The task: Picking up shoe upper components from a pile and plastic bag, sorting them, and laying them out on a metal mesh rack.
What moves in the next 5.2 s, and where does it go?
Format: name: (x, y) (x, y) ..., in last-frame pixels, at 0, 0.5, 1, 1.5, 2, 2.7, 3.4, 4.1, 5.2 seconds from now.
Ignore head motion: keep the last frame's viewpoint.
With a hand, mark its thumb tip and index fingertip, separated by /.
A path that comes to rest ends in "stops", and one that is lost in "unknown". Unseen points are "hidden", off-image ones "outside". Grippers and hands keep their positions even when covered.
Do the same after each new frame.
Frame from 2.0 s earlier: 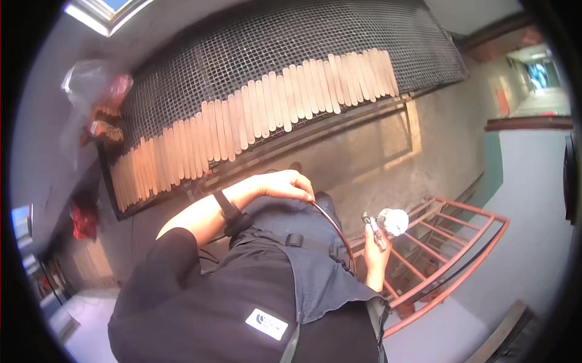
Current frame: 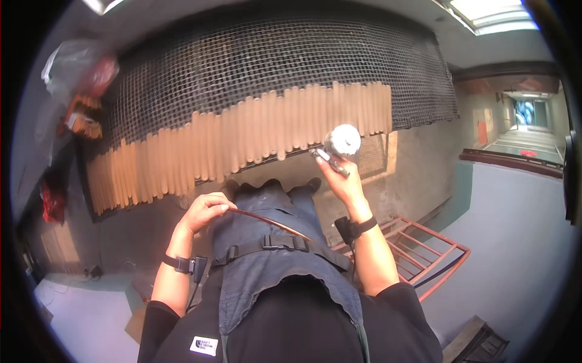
spray gun with white cup: (339, 148) (416, 164) (426, 115) (450, 86) (450, 68) stops
thin brown air hose: (277, 224) (340, 209) (358, 194) (385, 181) (432, 134) (358, 149) stops
bunch of flat tan strips: (241, 134) (241, 134) (241, 134) (241, 134) (241, 134) (241, 134) (213, 117) (161, 138) (160, 159)
left hand: (229, 209)/(234, 210) (355, 182)/(353, 182) (373, 154)/(371, 156) (389, 149)/(386, 151) (378, 199)/(369, 194) (366, 211)/(358, 208) (354, 265)/(351, 262) (283, 293)/(279, 288) (102, 222)/(94, 210)
right hand: (319, 162)/(322, 157) (397, 176)/(395, 174) (409, 129)/(408, 127) (435, 91)/(431, 91) (438, 69)/(436, 70) (435, 84)/(435, 78) (338, 121)/(342, 98) (198, 171)/(189, 147) (208, 145)/(226, 127)

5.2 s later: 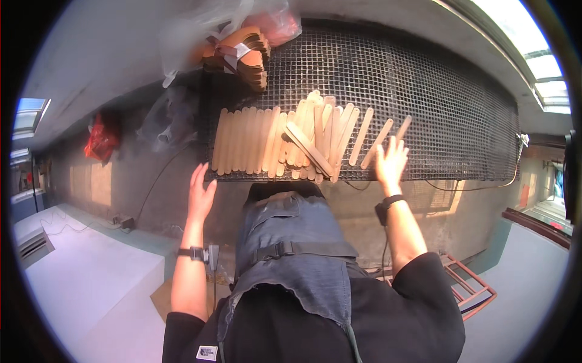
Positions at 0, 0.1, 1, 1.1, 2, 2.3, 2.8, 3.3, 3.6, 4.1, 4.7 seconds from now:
bunch of flat tan strips: (296, 138) (292, 138) (248, 130) (248, 128) (257, 138) (254, 140) (248, 124) (247, 112) (245, 112) (256, 134) (252, 136)
left hand: (213, 182)/(206, 165) (221, 167)/(212, 149) (233, 159)/(230, 138) (234, 160)/(230, 137) (230, 162)/(232, 140) (224, 162)/(225, 141) (209, 136)/(213, 119) (220, 114)/(224, 104) (220, 117)/(225, 112) (224, 145)/(229, 122) (226, 148)/(228, 125)
right hand: (377, 147)/(395, 138) (351, 147)/(370, 134) (241, 166)/(252, 139) (245, 166)/(253, 139) (291, 101)/(303, 84) (280, 110)/(286, 89) (253, 137)/(282, 127) (239, 124)/(267, 115) (235, 126)/(263, 114) (302, 185)/(301, 180) (274, 185)/(274, 186)

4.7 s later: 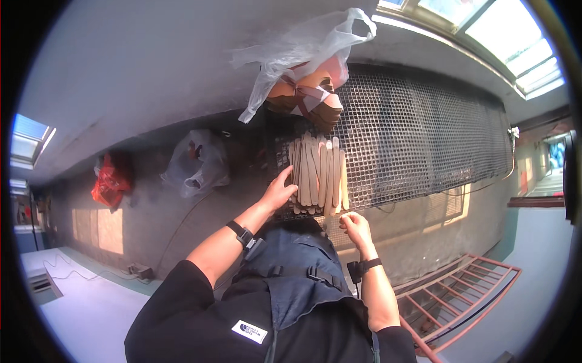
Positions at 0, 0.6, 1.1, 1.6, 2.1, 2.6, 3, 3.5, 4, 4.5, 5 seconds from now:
bunch of flat tan strips: (318, 174) (313, 162) (319, 171) stops
translucent white plastic bag: (300, 54) (300, 54) (300, 54) (300, 54) (303, 47) (328, 48) (322, 34) (318, 44) (337, 43) (401, 172) (384, 161)
full knotted red plastic bag: (327, 73) (327, 73) (327, 73) (327, 73) (327, 73) (321, 61) (300, 77) (311, 67) (375, 58) (446, 125) (374, 61)
left hand: (296, 188)/(290, 166) (306, 189)/(291, 167) (305, 184)/(288, 167) (309, 183)/(297, 165) (280, 89)/(275, 73) (299, 42)/(291, 28) (314, 59)/(303, 42) (305, 70)/(290, 51) (307, 45)/(298, 37) (373, 156)/(373, 130) (357, 192)/(364, 175)
right hand: (342, 217)/(341, 218) (313, 196)/(326, 168) (347, 173)/(341, 166) (347, 172)/(345, 167) (324, 57)/(313, 46) (374, 87)/(369, 88) (310, 73)/(300, 60) (320, 52)/(317, 51) (405, 16)/(389, 12) (461, 114)/(445, 102) (403, 61)/(383, 53)

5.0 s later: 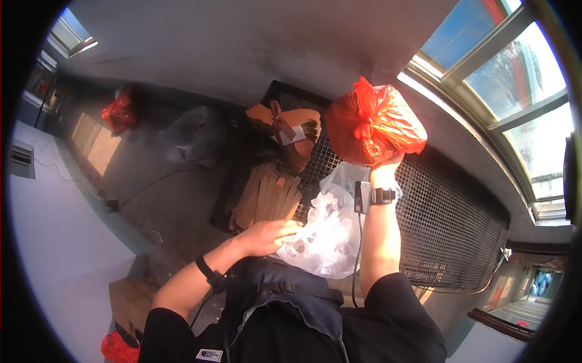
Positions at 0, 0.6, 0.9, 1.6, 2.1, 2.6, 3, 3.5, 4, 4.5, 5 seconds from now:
bunch of flat tan strips: (266, 198) (266, 198) (266, 198) (266, 198) (268, 205) (273, 204) (255, 189) (400, 229) (342, 241) stops
translucent white plastic bag: (329, 227) (327, 230) (329, 234) (346, 227) (347, 247) (348, 239) (356, 235) (359, 245) (349, 245) (349, 247) (344, 247)
full knotted red plastic bag: (375, 124) (313, 99) stops
left hand: (282, 241)/(299, 230) (282, 263)/(299, 249) (292, 263)/(303, 242) (293, 254)/(297, 228) (278, 221)/(256, 193) (267, 206)/(257, 176) (245, 191)/(240, 172) (377, 251)/(388, 219) (312, 265)/(329, 255) (285, 225)/(263, 195) (280, 214)/(274, 198)
right hand: (408, 137)/(394, 119) (392, 121)/(383, 114) (366, 252)/(355, 241) (382, 269)/(382, 262) (350, 283)/(351, 268) (339, 286)/(339, 275) (357, 280)/(358, 273) (349, 277)/(346, 272) (350, 278)/(354, 274) (386, 254)/(384, 249) (362, 269)/(362, 264)

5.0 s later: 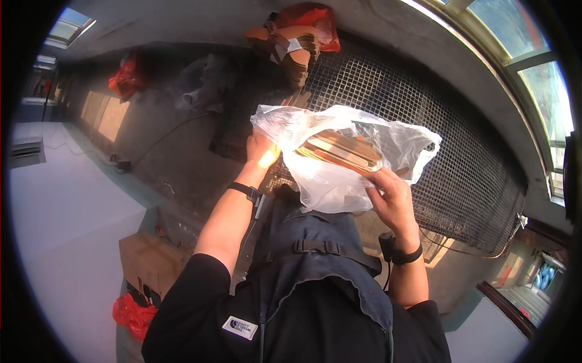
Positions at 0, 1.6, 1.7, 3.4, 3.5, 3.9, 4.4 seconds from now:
bunch of flat tan strips: (338, 152) (341, 164) (343, 163) (222, 276) (223, 276) hidden hidden
translucent white plastic bag: (346, 154) (337, 160) (334, 156) (243, 225) (245, 229) (243, 264) (231, 262)
left hand: (282, 136)/(275, 120) (287, 158)/(292, 143) (279, 154)/(285, 138) (237, 305)/(229, 295) (243, 306)/(236, 297) (266, 307)/(260, 304) (292, 283)/(290, 279)
right hand: (370, 187)/(369, 180) (415, 147)/(415, 143) (417, 145)/(415, 142) (178, 254)/(180, 250) (183, 260)/(185, 258) (186, 272)/(183, 269) (264, 208)/(266, 204)

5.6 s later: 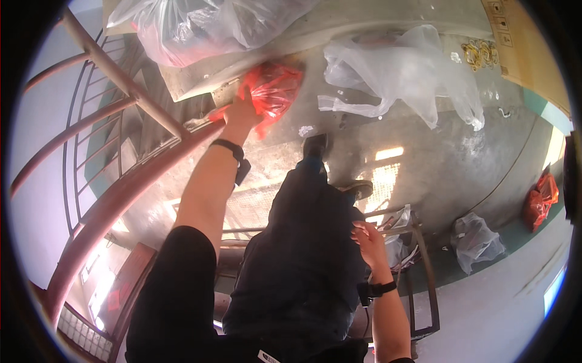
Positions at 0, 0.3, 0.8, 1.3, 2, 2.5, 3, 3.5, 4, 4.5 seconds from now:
bunch of flat tan strips: hidden hidden hidden hidden (393, 67) (370, 82) (328, 68) hidden hidden hidden
translucent white plastic bag: (400, 77) (400, 77) (400, 77) (401, 72) (380, 75) (351, 85) (330, 80) (330, 80) hidden hidden
small knotted red plastic bag: (270, 91) (288, 110) (412, 211) (474, 197) (366, 104) (322, 83) (301, 66) (301, 66) hidden hidden
left hand: (262, 110)/(244, 86) (281, 144)/(278, 143) (396, 112)/(407, 67) (390, 78)/(395, 67) (334, 64)/(344, 62) (247, 75)/(263, 65) (270, 177)/(274, 160) (303, 169)/(306, 161) (447, 309)/(454, 311) (404, 354)/outside
right hand: (357, 230)/(355, 225) (341, 197)/(338, 191) (411, 213)/(407, 200) (471, 219)/(460, 196) (378, 109)/(371, 106) (321, 108)/(328, 96) (393, 265)/(394, 252) (394, 340)/(403, 328) (353, 351)/(356, 346) (341, 354)/(340, 346)

